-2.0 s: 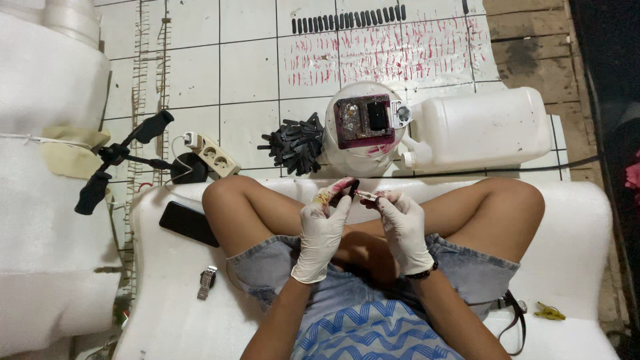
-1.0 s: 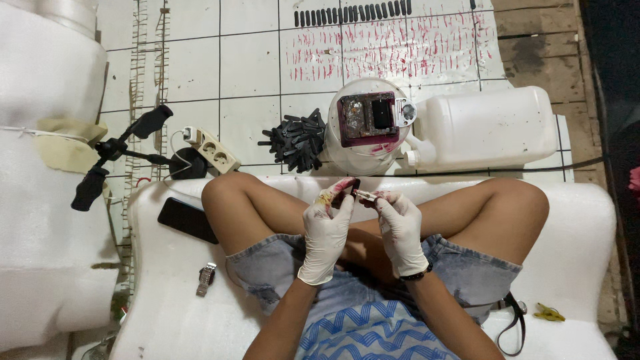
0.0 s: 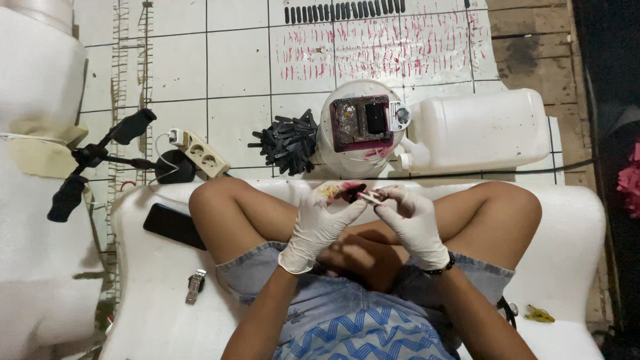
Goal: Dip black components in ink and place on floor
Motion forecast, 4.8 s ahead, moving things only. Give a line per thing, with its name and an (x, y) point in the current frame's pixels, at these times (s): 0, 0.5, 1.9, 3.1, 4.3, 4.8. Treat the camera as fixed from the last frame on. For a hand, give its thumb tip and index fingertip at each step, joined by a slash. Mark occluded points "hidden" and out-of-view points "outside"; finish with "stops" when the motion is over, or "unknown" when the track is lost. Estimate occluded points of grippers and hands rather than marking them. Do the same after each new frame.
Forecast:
white ink-stained clothespin: (372, 197) (390, 114) (389, 113) hidden hidden (395, 170)
small black oblong component: (358, 190) (377, 113) (379, 115) hidden hidden (384, 162)
left hand: (368, 199)/(361, 182) (295, 141)/(299, 137) (298, 143)/(299, 137) (300, 144)/(300, 139) (296, 146)/(300, 141) (340, 184)/(341, 176)
right hand: (376, 207)/(380, 194) (388, 121)/(394, 105) (402, 117)/(401, 104) (400, 124)/(401, 98) (390, 108)/(405, 98) (410, 172)/(401, 171)

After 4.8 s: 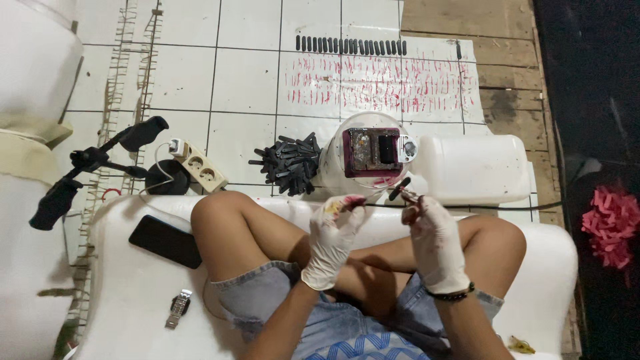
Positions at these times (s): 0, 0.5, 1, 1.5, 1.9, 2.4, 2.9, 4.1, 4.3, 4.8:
white ink-stained clothespin: (410, 197) (387, 228) (390, 231) (399, 245) (396, 248) (393, 250) (381, 247) (399, 144) (402, 143) (407, 144)
small black oblong component: (399, 189) (379, 214) (376, 218) (376, 239) (375, 246) (375, 248) (366, 238) (387, 143) (390, 143) (395, 144)
left hand: (359, 207)/(359, 199) (371, 222)/(367, 218) (368, 223)/(361, 220) (370, 238)/(372, 236) (377, 244)/(370, 242) (376, 248)/(367, 243) (376, 248)/(369, 239) (304, 170)/(306, 168) stops
right hand: (425, 200)/(414, 199) (397, 238)/(387, 231) (398, 245)/(397, 236) (405, 252)/(412, 240) (402, 253)/(408, 243) (400, 254)/(403, 242) (384, 256)/(387, 241) (400, 148)/(405, 135) (406, 147)/(409, 137) (414, 145)/(415, 138)

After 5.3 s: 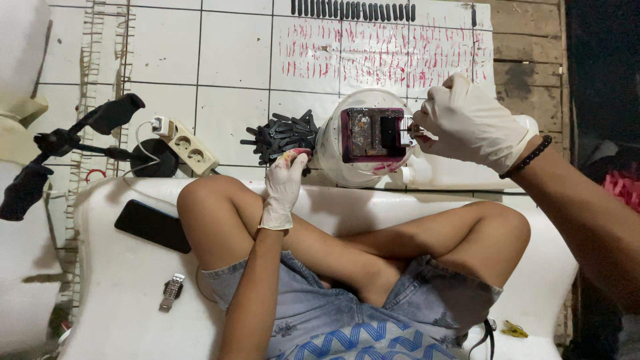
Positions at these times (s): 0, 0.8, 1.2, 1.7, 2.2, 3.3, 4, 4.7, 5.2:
white ink-stained clothespin: (414, 130) (422, 156) (426, 168) (395, 240) (403, 272) (394, 271) (400, 275) (407, 232) (468, 28)
small black oblong component: (404, 130) (408, 158) (410, 172) (377, 240) (388, 275) (411, 275) (380, 274) (389, 230) (457, 26)
left hand: (306, 154)/(308, 149) (304, 156)/(307, 151) (315, 164)/(321, 160) (391, 252)/(381, 235) (410, 285)/(399, 252) (407, 298)/(405, 263) (408, 291)/(389, 256) (391, 253)/(385, 221) (285, 130)/(288, 124)
right hand: (420, 132)/(440, 117) (414, 122)/(421, 118) (438, 172)/(433, 158) (396, 248)/(398, 232) (403, 279)/(410, 254) (383, 286)/(382, 264) (405, 284)/(403, 262) (419, 241)/(415, 225) (478, 21)/(477, 32)

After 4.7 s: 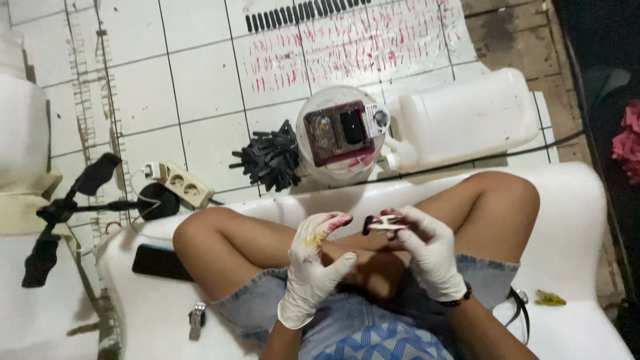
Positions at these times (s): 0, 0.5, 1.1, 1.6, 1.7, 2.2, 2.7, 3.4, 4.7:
white ink-stained clothespin: (385, 223) outside outside outside outside outside outside outside (433, 179)
small black oblong component: (367, 225) outside outside outside outside outside outside outside (364, 13)
left hand: (354, 251)/(348, 220) (254, 149)/(258, 142) (253, 142)/(258, 138) (253, 142)/(259, 137) (253, 141)/(259, 137) (254, 140)/(260, 136) (254, 141)/(260, 136) (255, 140)/(261, 136) outside
right hand: (397, 230)/(393, 214) outside/(423, 0) outside outside outside outside outside outside (449, 187)/(434, 181)

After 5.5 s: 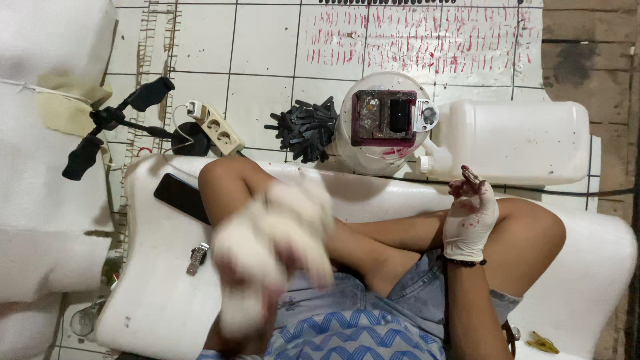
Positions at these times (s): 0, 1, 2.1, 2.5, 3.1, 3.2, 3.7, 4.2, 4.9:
white ink-stained clothespin: (470, 176) (460, 175) (385, 225) (382, 224) (395, 191) (430, 159) (408, 117) (414, 114) (418, 115)
small black oblong component: hidden hidden (362, 228) (368, 217) (380, 188) (415, 152) (394, 116) (400, 116) (405, 116)
left hand: (291, 163)/(298, 186) (314, 122)/(311, 117) (375, 233)/(378, 215) (373, 236)/(366, 211) (371, 192)/(372, 170) (344, 154)/(347, 134) (310, 123)/(313, 115) (312, 122)/(314, 115) (308, 127)/(313, 120)
right hand: (480, 181)/(467, 174) (457, 182)/(455, 178) (394, 228)/(396, 228) (392, 228)/(393, 227) (399, 196)/(407, 177) (422, 165)/(430, 146) (408, 121)/(412, 104) (424, 118)/(420, 106) (417, 116)/(429, 105)

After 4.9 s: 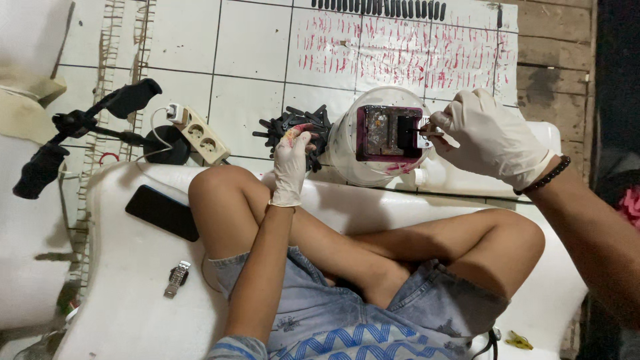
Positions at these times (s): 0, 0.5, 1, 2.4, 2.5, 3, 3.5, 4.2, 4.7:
white ink-stained clothespin: (431, 130) (430, 133) hidden (426, 232) (434, 242) (417, 260) (426, 239) (422, 133) (430, 132)
small black oblong component: (417, 130) (419, 131) hidden (394, 223) (395, 235) (400, 256) (408, 235) (407, 129) (416, 130)
left hand: (305, 133)/(310, 127) (305, 133)/(312, 128) (311, 134)/(315, 127) (394, 226)/(389, 223) (393, 235)/(392, 233) (399, 254)/(392, 250) (375, 229)/(378, 203) (322, 145)/(319, 132) (323, 148)/(320, 134)
right hand: (430, 131)/(443, 121) (431, 135)/(446, 119) (429, 126)/(442, 119) (423, 241)/(432, 230) (430, 249)/(443, 235) (423, 264)/(430, 254) (422, 243)/(425, 225) (421, 139)/(429, 119) (434, 135)/(435, 124)

